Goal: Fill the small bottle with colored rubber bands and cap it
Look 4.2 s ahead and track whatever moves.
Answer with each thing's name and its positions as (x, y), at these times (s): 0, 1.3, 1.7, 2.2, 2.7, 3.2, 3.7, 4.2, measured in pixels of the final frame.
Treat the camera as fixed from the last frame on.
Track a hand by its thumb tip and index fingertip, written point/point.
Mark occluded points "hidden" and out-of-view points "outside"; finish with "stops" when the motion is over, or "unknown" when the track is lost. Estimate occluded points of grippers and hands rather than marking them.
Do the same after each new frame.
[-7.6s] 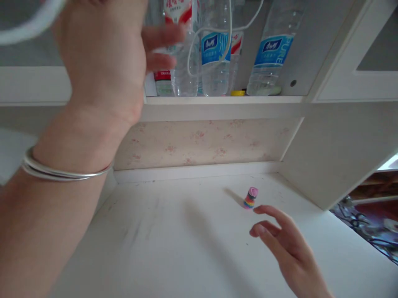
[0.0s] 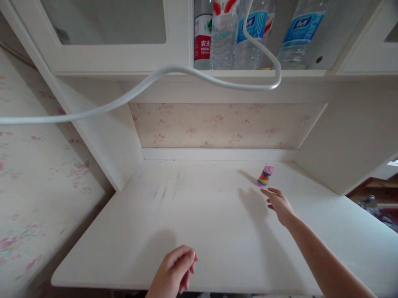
small bottle of colored rubber bands: (265, 176) (203, 204) (202, 205) (206, 197) (203, 197) (202, 200) (210, 194) (209, 195)
pink bottle cap: (261, 184) hidden (189, 199) (193, 205) (187, 202) (187, 209) (195, 202) (194, 205)
right hand: (261, 187)/(266, 189) (203, 203)/(199, 201) (200, 208)/(200, 202) (208, 192)/(207, 196) (203, 191)/(203, 195) (201, 197)/(205, 196) (213, 189)/(212, 191) (211, 189)/(211, 188)

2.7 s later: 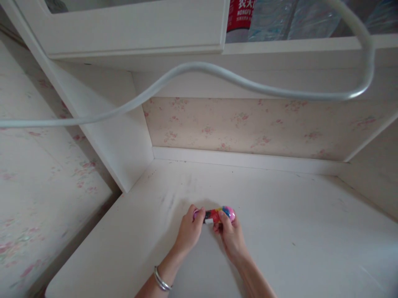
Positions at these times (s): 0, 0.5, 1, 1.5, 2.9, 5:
small bottle of colored rubber bands: (219, 216) (218, 221) (228, 214) (227, 215) (231, 211) (192, 165)
pink bottle cap: (198, 215) (198, 223) (208, 217) (206, 220) (209, 212) (190, 209)
left hand: (203, 208)/(200, 219) (202, 210)/(201, 223) (214, 225)/(213, 211) (197, 207)/(205, 223) (214, 209)/(215, 219) (186, 199)/(191, 206)
right hand: (220, 211)/(219, 215) (217, 221)/(222, 216) (233, 210)/(231, 210) (231, 211)/(230, 206) (237, 207)/(235, 207) (185, 160)/(191, 162)

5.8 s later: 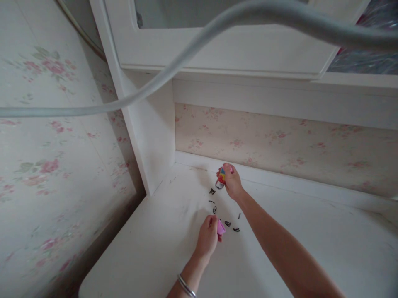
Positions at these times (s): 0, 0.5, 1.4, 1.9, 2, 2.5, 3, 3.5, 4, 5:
small bottle of colored rubber bands: (223, 175) (225, 171) (247, 201) (247, 211) (247, 211) (244, 215) (248, 214) (241, 212) (246, 217) (253, 226)
pink bottle cap: (221, 228) (221, 228) (198, 210) stops
left hand: (216, 215)/(220, 224) (218, 215)/(221, 224) (218, 208)/(222, 211) (223, 212)/(228, 215) (224, 212)/(230, 215) (219, 209)/(235, 216) (220, 210)/(238, 216) (219, 211)/(236, 215) (225, 215)/(244, 228) (255, 257)/(256, 235)
right hand: (225, 164)/(223, 166) (220, 163)/(224, 164) (257, 189)/(257, 190) (256, 199)/(255, 201) (253, 200)/(253, 201) (250, 203)/(249, 205) (259, 201)/(256, 203) (244, 200)/(242, 202) (254, 200)/(249, 204) (269, 215)/(260, 214)

